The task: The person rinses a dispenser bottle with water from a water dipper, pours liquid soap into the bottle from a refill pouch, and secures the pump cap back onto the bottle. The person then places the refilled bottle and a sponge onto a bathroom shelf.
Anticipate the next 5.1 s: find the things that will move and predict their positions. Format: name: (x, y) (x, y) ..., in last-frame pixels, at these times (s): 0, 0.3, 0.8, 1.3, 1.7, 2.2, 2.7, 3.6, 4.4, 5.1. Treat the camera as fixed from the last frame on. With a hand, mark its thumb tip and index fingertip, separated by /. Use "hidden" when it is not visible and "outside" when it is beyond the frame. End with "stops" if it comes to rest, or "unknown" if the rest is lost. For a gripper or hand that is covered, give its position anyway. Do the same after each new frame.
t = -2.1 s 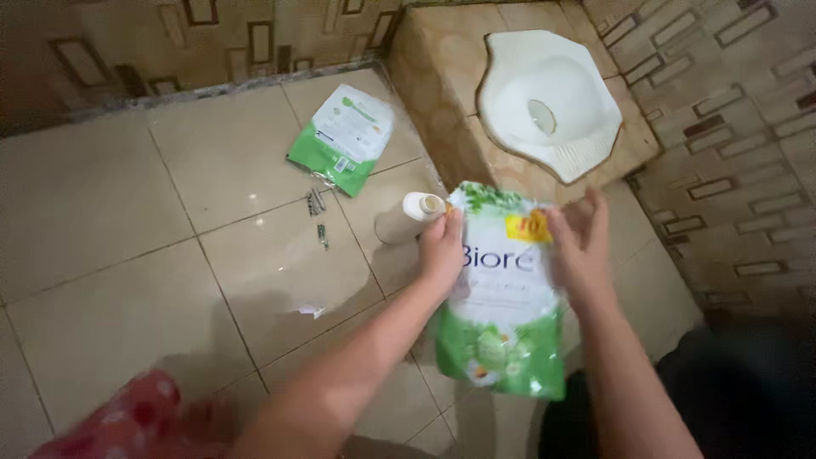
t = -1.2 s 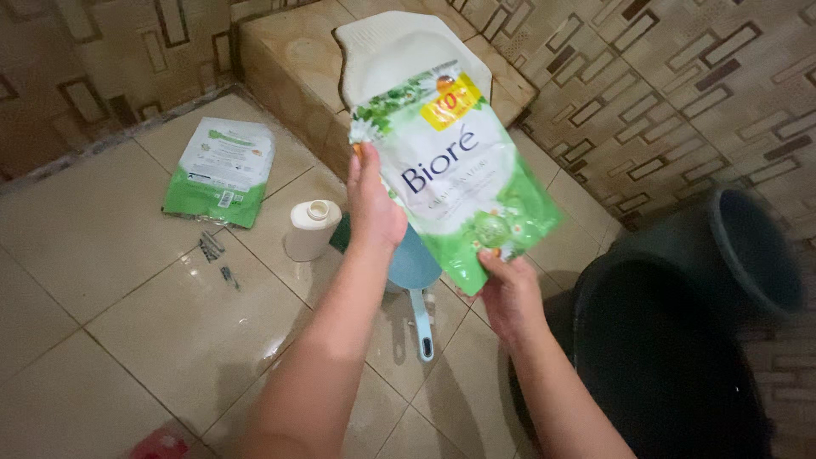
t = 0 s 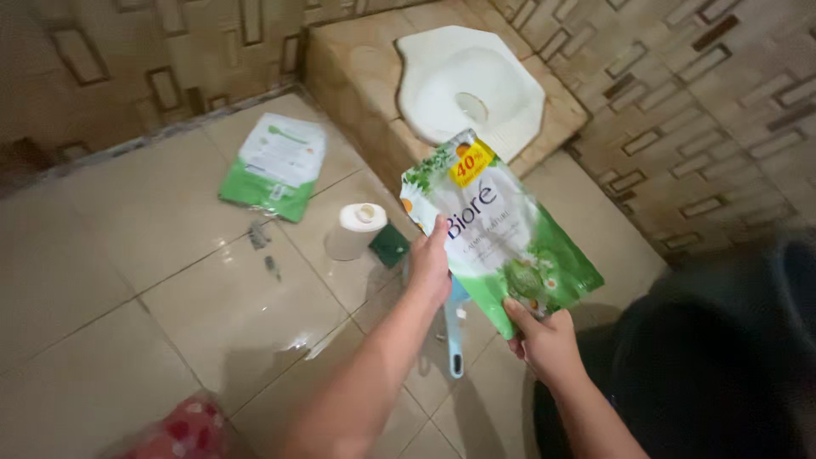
green and white Biore refill pouch with yellow 40% label: (495, 232) (465, 245) (451, 242) (455, 251) (493, 217) (543, 194) (566, 197) (529, 236) (494, 280) (459, 298)
left hand: (442, 218)/(455, 219) (414, 233)/(421, 224) (388, 221)/(399, 214) (381, 214)/(394, 210) (448, 215)/(455, 204) (510, 251)/(503, 260) (511, 245)/(501, 240) (497, 268)/(508, 243) (486, 272)/(483, 259) (467, 277)/(469, 252)
right hand: (507, 303)/(508, 317) (482, 306)/(484, 315) (471, 307)/(474, 327) (466, 323)/(466, 329) (503, 287)/(514, 259) (546, 267)/(545, 259) (542, 289)/(534, 269) (524, 293)/(525, 278) (529, 286)/(524, 275) (513, 263)/(507, 270)

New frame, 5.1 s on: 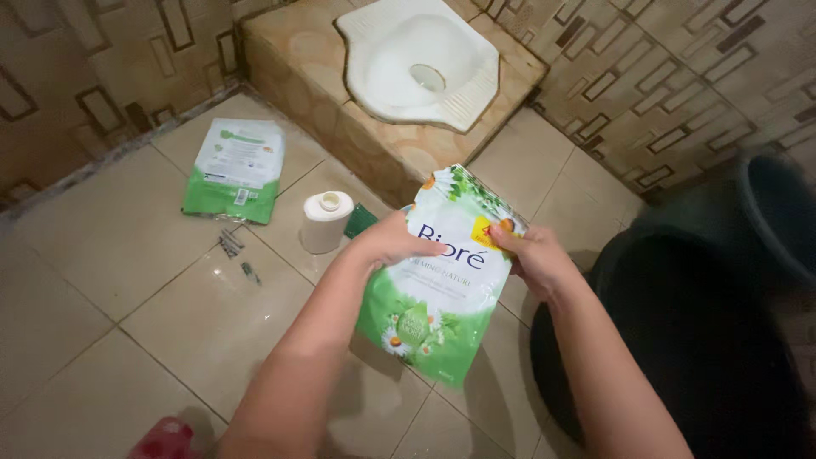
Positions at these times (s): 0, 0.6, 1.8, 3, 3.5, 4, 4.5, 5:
green and white Biore refill pouch with yellow 40% label: (441, 274) (428, 296) (415, 281) (405, 289) (405, 291) (389, 295) (399, 283) (383, 169)
left hand: (444, 253)/(445, 227) (430, 261)/(433, 248) (379, 233)/(383, 231) (369, 227)/(374, 216) (360, 225)/(366, 226) (344, 214)/(352, 227) (354, 209)/(365, 215) (349, 181)/(350, 160)
right hand: (489, 231)/(486, 240) (473, 247)/(471, 249) (392, 225)/(379, 206) (365, 217)/(370, 212) (362, 223)/(368, 217) (353, 211)/(358, 207) (363, 190)/(370, 192) (482, 131)/(478, 127)

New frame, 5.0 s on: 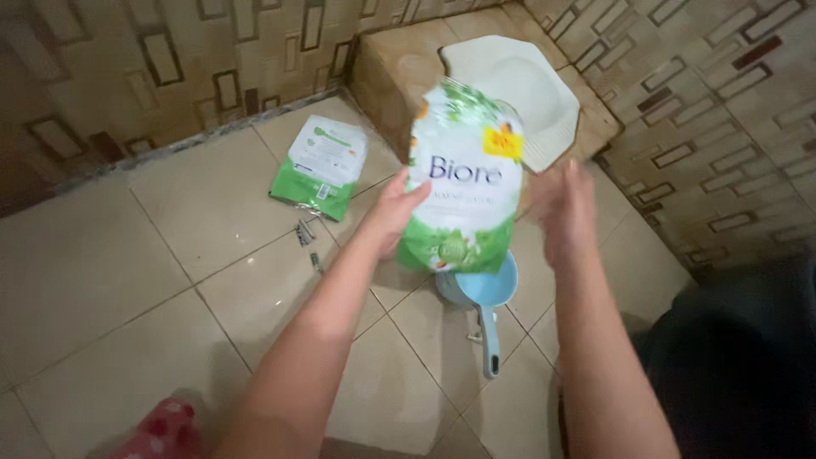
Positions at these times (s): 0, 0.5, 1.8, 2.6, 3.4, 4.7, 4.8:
green and white Biore refill pouch with yellow 40% label: (462, 181) (527, 171) (543, 211) (514, 218) (529, 213) (307, 207) (307, 207)
white dispenser bottle: (388, 226) (388, 226) (388, 226) (388, 226) (388, 226) (389, 209) (392, 209)
white pump cap with tube: (474, 335) (474, 335) (474, 335) (474, 335) (474, 335) (532, 233) (527, 224)
left hand: (429, 186)/(431, 167) (490, 178)/(495, 161) (497, 214)/(504, 227) (445, 204)/(456, 205) (491, 201)/(486, 193) (417, 212)/(407, 168) (423, 211)/(412, 174)
right hand: (572, 165)/(560, 161) (522, 246)/(518, 231) (533, 270)/(533, 273) (524, 283)/(527, 298) (516, 279)/(512, 284) (539, 246)/(536, 218) (536, 236)/(529, 210)

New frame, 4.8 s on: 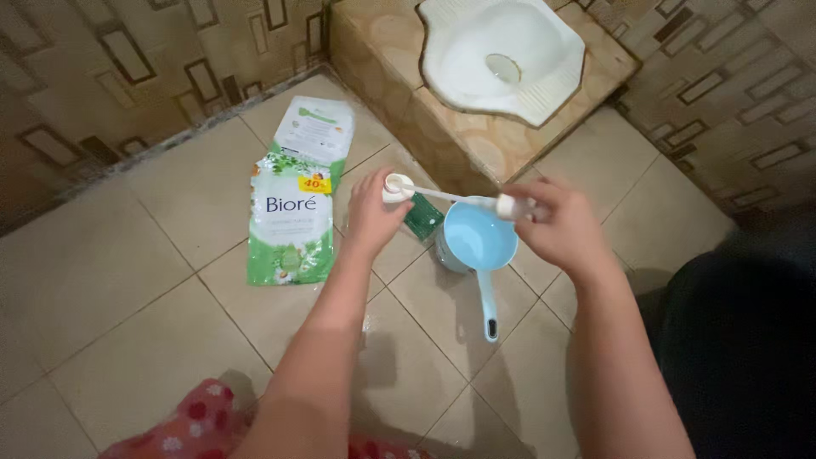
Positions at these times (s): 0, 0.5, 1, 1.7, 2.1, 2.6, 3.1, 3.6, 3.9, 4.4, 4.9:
white pump cap with tube: (509, 207) (400, 180) (403, 178) (408, 168) (405, 173) (399, 168) (399, 167) (398, 169) (410, 176) (411, 176) (400, 164)
left hand: (408, 204)/(389, 168) (406, 205)/(388, 180) (407, 203)/(388, 178) (411, 200)/(387, 175) (410, 201)/(386, 172) (394, 204)/(386, 170) (391, 203)/(380, 169) (397, 206)/(381, 169) (393, 205)/(389, 175) (396, 204)/(386, 194) (402, 208)/(381, 172)
right hand: (519, 218)/(508, 191) (401, 193)/(405, 176) (416, 192)/(423, 155) (404, 195)/(424, 189) (418, 194)/(417, 192) (387, 189)/(405, 170) (384, 192)/(397, 175) (406, 198)/(406, 199) (391, 206)/(391, 209) (361, 189)/(364, 176) (431, 239)/(419, 233)

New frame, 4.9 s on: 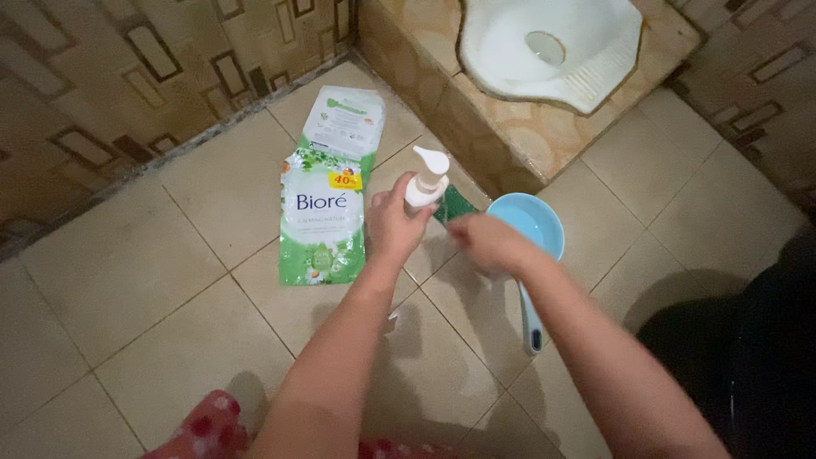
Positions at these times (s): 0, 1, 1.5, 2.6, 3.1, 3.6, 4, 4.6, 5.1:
white dispenser bottle: (418, 199) (418, 193) (415, 192) (419, 193) (420, 198) (416, 201) (416, 195) (416, 207) (401, 209)
white pump cap with tube: (432, 166) (429, 170) (428, 160) (431, 161) (435, 163) (425, 171) (421, 170) (413, 172) (408, 173)
light blue water dipper: (527, 229) (527, 229) (527, 229) (527, 229) (527, 229) (510, 233) (517, 161) (495, 110) (581, 236)
left hand: (434, 210)/(413, 172) (434, 206)/(408, 171) (432, 205)/(410, 170) (428, 206)/(407, 171) (437, 202)/(416, 169) (434, 198)/(414, 172) (438, 179)/(419, 169) (442, 199)/(422, 190) (413, 231)/(393, 208)
right hand: (463, 243)/(451, 235) (350, 168)/(340, 162) (464, 236)/(458, 223) (417, 221)/(413, 213) (433, 279)/(439, 274) (496, 259)/(495, 274) (493, 221)/(497, 226) (479, 199)/(495, 199) (549, 263)/(542, 268)

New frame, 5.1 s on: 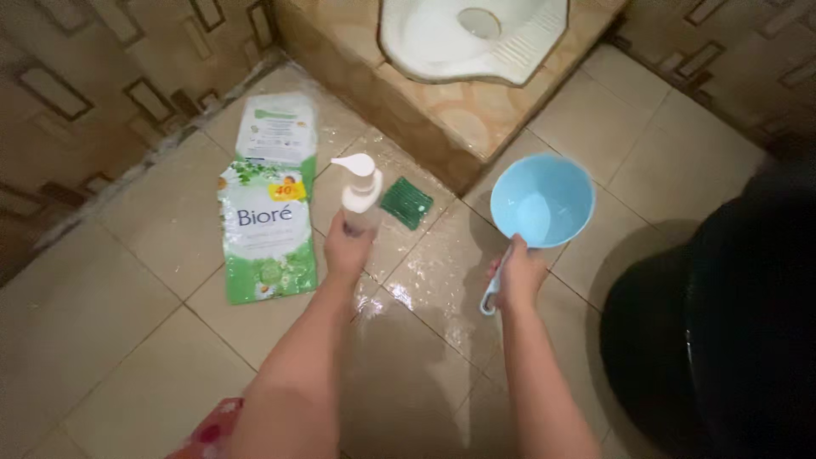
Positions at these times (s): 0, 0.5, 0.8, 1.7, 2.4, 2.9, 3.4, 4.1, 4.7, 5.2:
white dispenser bottle: (360, 208) (383, 203) (429, 221) hidden hidden hidden hidden hidden hidden hidden
white pump cap with tube: (358, 170) (372, 153) (373, 140) hidden hidden hidden hidden hidden hidden hidden
light blue water dipper: (541, 201) (535, 218) (533, 196) (533, 196) (533, 196) (533, 196) hidden hidden hidden hidden
left hand: (375, 228)/(351, 209) (407, 196)/(378, 182) (432, 196)/(415, 188) unknown
right hand: (518, 235)/(513, 241) (535, 245)/(533, 271) (564, 233)/(565, 222) unknown

